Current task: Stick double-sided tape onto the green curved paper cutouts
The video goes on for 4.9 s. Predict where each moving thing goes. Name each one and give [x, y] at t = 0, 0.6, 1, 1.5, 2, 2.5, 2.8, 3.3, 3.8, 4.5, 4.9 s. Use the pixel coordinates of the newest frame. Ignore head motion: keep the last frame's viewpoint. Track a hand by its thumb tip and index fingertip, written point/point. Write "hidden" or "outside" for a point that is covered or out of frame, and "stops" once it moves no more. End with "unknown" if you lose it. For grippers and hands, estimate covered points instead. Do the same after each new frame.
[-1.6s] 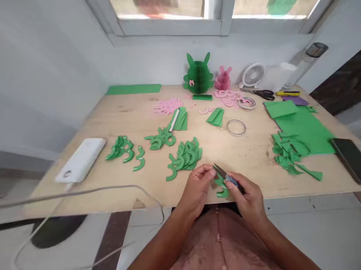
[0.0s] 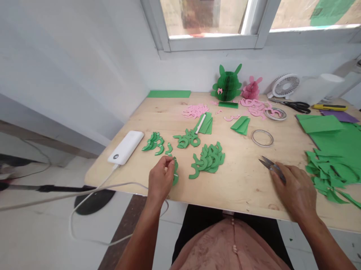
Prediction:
green curved paper cutout: [175, 171] [177, 159] [176, 160] [175, 157] [173, 154] [166, 159] stops
small pile of green paper cutouts: [187, 139] [187, 139] [187, 139] [187, 139] [187, 139] [187, 139] [190, 138] [190, 138] [193, 138] [197, 139] [196, 139]
left hand: [174, 162]/[175, 162] [172, 159]/[173, 152] [187, 176]/[189, 171] [181, 170]/[182, 162] [182, 166]/[176, 159] [188, 149]/[184, 144] [187, 148]/[184, 146] [187, 148]/[186, 145] [194, 149]/[192, 146] [199, 151]/[198, 148] [198, 152]/[198, 149]
right hand: [273, 172]/[277, 163] [274, 172]/[277, 165] [280, 173]/[280, 165] [282, 173]/[281, 165] [283, 175]/[281, 167] [283, 174]/[281, 168] [283, 174]/[281, 168] [284, 174]/[282, 169] [286, 175]/[284, 168] [283, 174]/[281, 168] [282, 175]/[280, 167]

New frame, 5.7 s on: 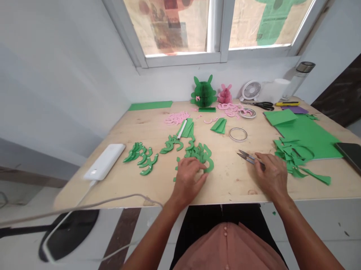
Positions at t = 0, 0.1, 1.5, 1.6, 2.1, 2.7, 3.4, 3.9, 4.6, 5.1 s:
green curved paper cutout: [209, 160] [218, 168] [218, 172] [218, 171] [218, 175] stops
thin double-sided tape roll: [238, 134] [238, 134] [238, 134] [238, 134] [238, 134] [234, 135] [223, 138] [218, 136] stops
left hand: [204, 173]/[206, 171] [214, 183]/[216, 181] [220, 188]/[224, 181] [220, 189]/[224, 180] [218, 187]/[223, 180] [227, 154]/[232, 149] [227, 144]/[231, 137] [225, 143]/[230, 138] [223, 139]/[227, 136] [223, 137]/[227, 136]
right hand: [257, 161]/[255, 156] [256, 161]/[254, 156] [258, 161]/[255, 156] [260, 159]/[257, 155] [251, 142]/[248, 138] [248, 141]/[245, 142] [235, 140]/[233, 143] [234, 140]/[231, 142] [245, 150]/[244, 146] [248, 158]/[248, 158]

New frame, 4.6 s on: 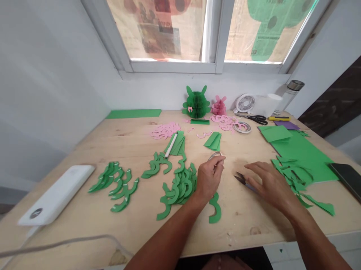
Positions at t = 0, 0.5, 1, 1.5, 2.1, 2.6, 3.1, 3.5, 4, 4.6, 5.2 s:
blue-handled thread snips: [248, 184] [248, 182] [248, 174] [239, 158] [239, 158] [244, 162] stops
left hand: [222, 163]/[226, 159] [222, 161]/[225, 159] [221, 159]/[223, 161] [220, 159]/[222, 161] [222, 160]/[223, 163] [222, 161]/[222, 165] [224, 162]/[223, 166] [224, 162]/[223, 167] [223, 162]/[223, 166] [223, 163]/[223, 167] [221, 160]/[221, 165]
right hand: [246, 176]/[245, 169] [249, 184]/[249, 182] [248, 175]/[247, 174] [238, 149]/[229, 154] [229, 162]/[221, 161] [228, 165]/[219, 161] [229, 164]/[221, 160] [230, 164]/[221, 161] [229, 164]/[222, 161] [229, 164]/[223, 160] [229, 164]/[223, 158]

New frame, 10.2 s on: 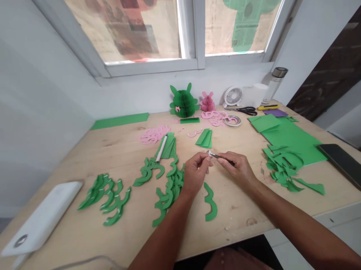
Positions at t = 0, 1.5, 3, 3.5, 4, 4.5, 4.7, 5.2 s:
blue-handled thread snips: [223, 158] [223, 158] [234, 149] [237, 148] [238, 147] [222, 160] [218, 166] [219, 197]
thin double-sided tape roll: hidden hidden [211, 157] [218, 153] [226, 154] stops
small white piece of tape: hidden hidden [235, 150] [238, 150] [239, 148] [224, 160] [219, 167] [221, 199]
left hand: [210, 158]/[211, 162] [211, 157]/[212, 162] [219, 165]/[224, 159] [227, 163]/[229, 161] [235, 169]/[237, 164] [187, 210]/[190, 203] [175, 216]/[176, 208] [193, 210]/[194, 200]
right hand: [219, 161]/[213, 158] [219, 161]/[214, 157] [230, 151]/[229, 145] [233, 151]/[233, 143] [234, 149]/[234, 143] [220, 163]/[219, 154] [214, 170]/[213, 161] [218, 204]/[215, 191]

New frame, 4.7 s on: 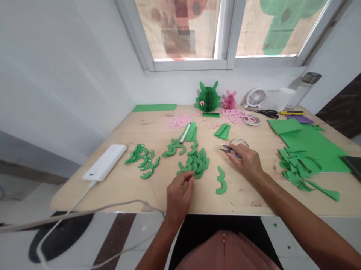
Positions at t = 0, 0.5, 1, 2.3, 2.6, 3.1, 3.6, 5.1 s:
blue-handled thread snips: [231, 152] [228, 175] [226, 181] [231, 180] [247, 163] [248, 156] [251, 161] [256, 163]
small white piece of tape: [232, 153] [230, 177] [223, 182] [213, 181] [218, 185] [219, 185] [219, 184] [223, 187]
left hand: [193, 179]/[194, 175] [208, 178]/[209, 172] [217, 181]/[218, 178] [213, 180]/[215, 181] [218, 182]/[217, 184] [218, 182]/[216, 184] [217, 182]/[217, 183] [220, 185]/[222, 186]
right hand: [228, 154]/[228, 148] [228, 179]/[227, 170] [228, 188]/[227, 177] [230, 186]/[230, 176] [245, 167]/[247, 160] [247, 159]/[251, 156] [250, 164]/[249, 161] [226, 189]/[225, 191]

